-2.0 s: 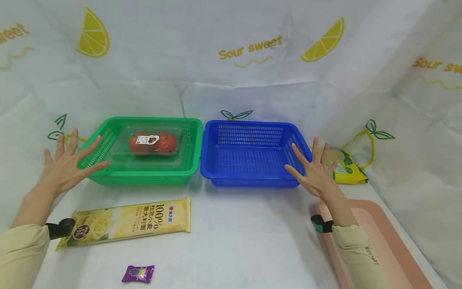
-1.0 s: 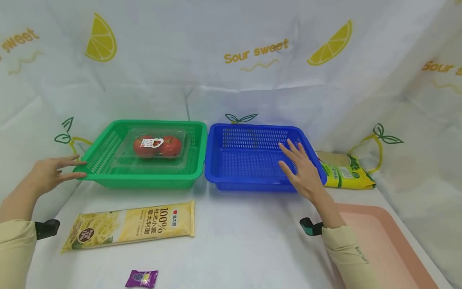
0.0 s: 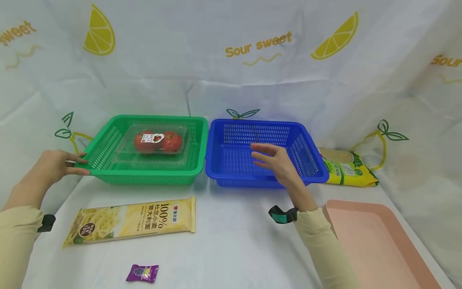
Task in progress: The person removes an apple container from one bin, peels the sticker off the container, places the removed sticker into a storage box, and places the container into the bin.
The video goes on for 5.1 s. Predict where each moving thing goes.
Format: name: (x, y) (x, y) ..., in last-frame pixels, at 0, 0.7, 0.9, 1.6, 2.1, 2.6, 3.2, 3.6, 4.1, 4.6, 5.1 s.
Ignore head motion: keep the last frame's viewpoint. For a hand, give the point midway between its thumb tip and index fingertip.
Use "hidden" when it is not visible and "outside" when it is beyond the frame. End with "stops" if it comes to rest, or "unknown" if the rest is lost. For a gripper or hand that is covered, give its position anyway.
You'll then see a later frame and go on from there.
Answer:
clear plastic container of apples: (157, 144) (157, 144) (157, 144) (157, 144) (157, 144) (157, 144) (153, 143) (152, 143) (147, 144) (147, 145) (148, 138)
white apple label sticker: (153, 138) (153, 138) (153, 138) (153, 138) (153, 138) (153, 138) (152, 138) (151, 136) (144, 139) (143, 138) (147, 129)
right hand: (258, 151) (223, 150) (217, 150) (191, 150) (176, 150) (179, 143) (178, 146) (176, 147) (164, 153) (169, 154) (176, 150)

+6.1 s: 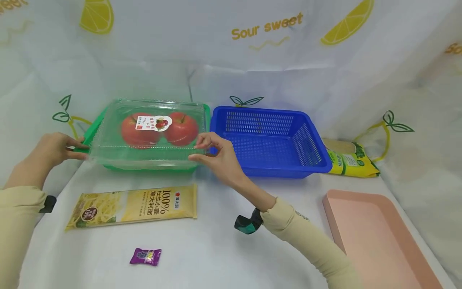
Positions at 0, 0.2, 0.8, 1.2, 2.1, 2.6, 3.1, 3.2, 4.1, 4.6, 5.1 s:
clear plastic container of apples: (153, 132) (158, 138) (177, 167) (193, 183) (227, 213) (246, 205) (254, 204) stops
white apple label sticker: (154, 124) (158, 132) (177, 159) (193, 175) (227, 206) (247, 195) (252, 195) stops
right hand: (199, 155) (207, 164) (230, 197) (246, 217) (278, 248) (291, 237) (295, 214) (296, 213) (293, 198) (272, 196) (270, 199)

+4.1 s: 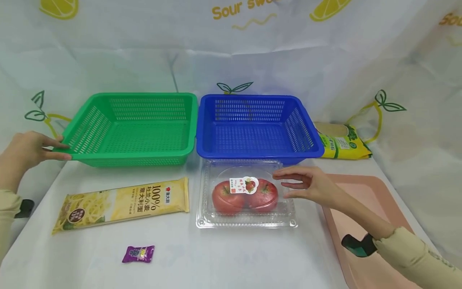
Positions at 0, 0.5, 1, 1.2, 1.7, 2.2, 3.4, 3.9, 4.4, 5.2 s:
white apple label sticker: (244, 185) (244, 185) (244, 185) (244, 185) (244, 187) (243, 187) (246, 184) (252, 182) (260, 182) (283, 183)
right hand: (285, 187) (264, 186) (262, 189) (258, 188) (260, 187) (258, 188) (262, 182) (269, 182) (277, 181) (301, 182)

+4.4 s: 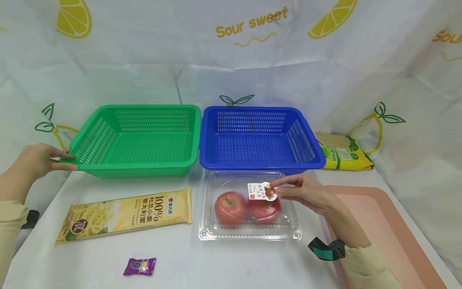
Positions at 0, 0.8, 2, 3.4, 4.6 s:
white apple label sticker: (262, 191) (285, 192) (312, 193) (346, 201) (348, 206)
right hand: (279, 191) (303, 191) (331, 192) (367, 201) (364, 204)

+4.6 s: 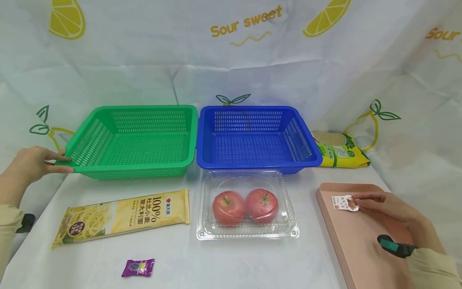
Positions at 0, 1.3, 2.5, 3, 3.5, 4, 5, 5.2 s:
left hand: (74, 167) (74, 167) (71, 164) (108, 170) (181, 194) (217, 211) (221, 231) (223, 231)
right hand: (361, 201) (363, 203) (394, 183) (368, 162) (326, 149) (318, 159) (317, 164) (317, 165)

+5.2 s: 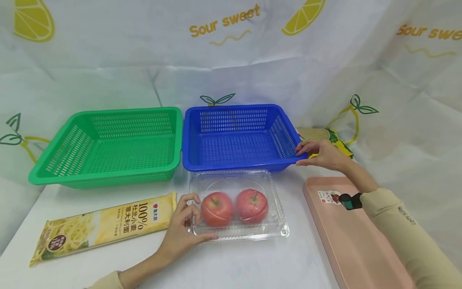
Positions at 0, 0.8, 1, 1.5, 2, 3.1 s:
clear plastic container of apples: (235, 206) (246, 213) (248, 211) (248, 198) (250, 185) hidden
left hand: (212, 233) (217, 240) (218, 239) (219, 225) (218, 208) unknown

